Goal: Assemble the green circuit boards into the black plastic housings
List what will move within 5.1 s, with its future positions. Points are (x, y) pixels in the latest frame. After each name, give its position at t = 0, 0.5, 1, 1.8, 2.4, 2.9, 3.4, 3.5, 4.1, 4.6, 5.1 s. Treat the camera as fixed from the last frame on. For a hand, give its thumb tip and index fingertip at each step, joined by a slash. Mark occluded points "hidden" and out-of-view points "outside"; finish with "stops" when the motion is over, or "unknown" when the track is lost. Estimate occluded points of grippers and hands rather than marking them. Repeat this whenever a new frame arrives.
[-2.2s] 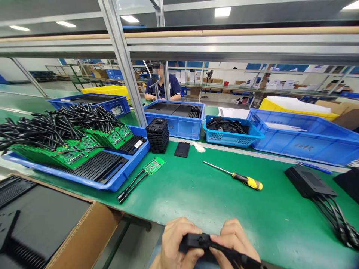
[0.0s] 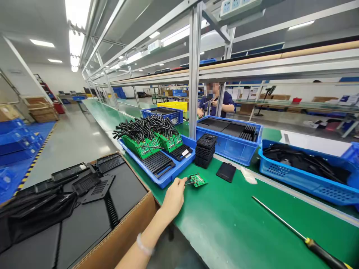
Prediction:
green circuit board with cables: (197, 180) (236, 210) (291, 253) (251, 251) (256, 253) (259, 256) (262, 256) (260, 255) (261, 257) (255, 260) (254, 260)
black plastic housing shell: (206, 140) (207, 140) (226, 213) (242, 267) (242, 266) (246, 267) (247, 265) (246, 265) (248, 266) outside (242, 267)
left hand: (182, 187)/(188, 180) (195, 145)/(201, 141) (240, 242)/(248, 237) outside/(260, 261) outside/(253, 260) outside/(254, 263) outside/(255, 266) outside/(255, 266) outside/(254, 266) outside/(255, 267) outside

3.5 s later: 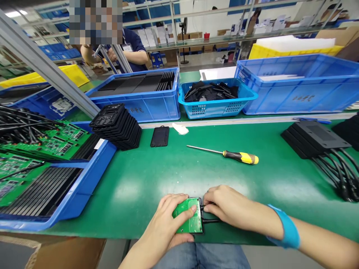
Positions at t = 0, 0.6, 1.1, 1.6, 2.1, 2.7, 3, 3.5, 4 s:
black plastic housing shell: (188, 217) (189, 217) (190, 219) (188, 218) (188, 220) (187, 219) (187, 219) (187, 221) (182, 212)
left hand: (193, 236)/(196, 208) (194, 238)/(195, 209) (195, 240)/(196, 209) (196, 228)/(197, 209) (202, 253)/(197, 212) (198, 242)/(196, 214) (197, 246)/(195, 212) (202, 253)/(196, 212) (198, 232)/(198, 213)
right hand: (206, 205)/(209, 213) (206, 206)/(209, 211) (209, 212)/(208, 215) (210, 226)/(203, 221) (210, 224)/(201, 219) (208, 223)/(200, 221) (206, 224)/(199, 220) (196, 231)/(190, 211) (219, 167)/(222, 162)

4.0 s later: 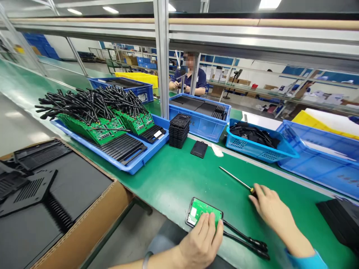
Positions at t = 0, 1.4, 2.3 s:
green circuit board with cables: (205, 215) (204, 214) (208, 222)
black plastic housing shell: (204, 217) (203, 216) (208, 224)
yellow and black screwdriver: (256, 194) (253, 220) (254, 194)
right hand: (249, 196)/(249, 196) (234, 212)/(234, 215) (251, 198)/(249, 195)

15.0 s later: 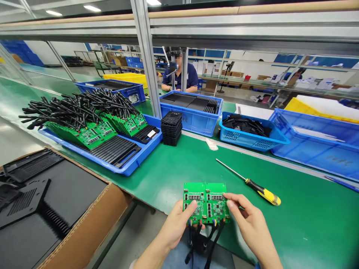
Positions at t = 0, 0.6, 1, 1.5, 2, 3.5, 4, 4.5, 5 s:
green circuit board with cables: (194, 203) (197, 205) (196, 200) (196, 200) (187, 189) (164, 165) stops
green circuit board with cables: (217, 203) (218, 204) (215, 196) (214, 197) (205, 188) hidden hidden (269, 201) (219, 207)
black plastic housing shell: (172, 118) (172, 118) (172, 118) (172, 118) (172, 118) (172, 118) (171, 117) (197, 178) (221, 214)
left hand: (200, 201)/(204, 202) (205, 209)/(205, 218) (205, 203)/(206, 207) (202, 202)/(203, 210) (193, 187)/(196, 191) (164, 142)/(163, 136) (161, 120)/(164, 119) (205, 194)/(213, 189) (220, 222)/(227, 197)
right hand: (227, 201)/(223, 197) (225, 199)/(225, 207) (209, 210)/(207, 216) (206, 212)/(201, 214) (224, 142)/(227, 144) unknown

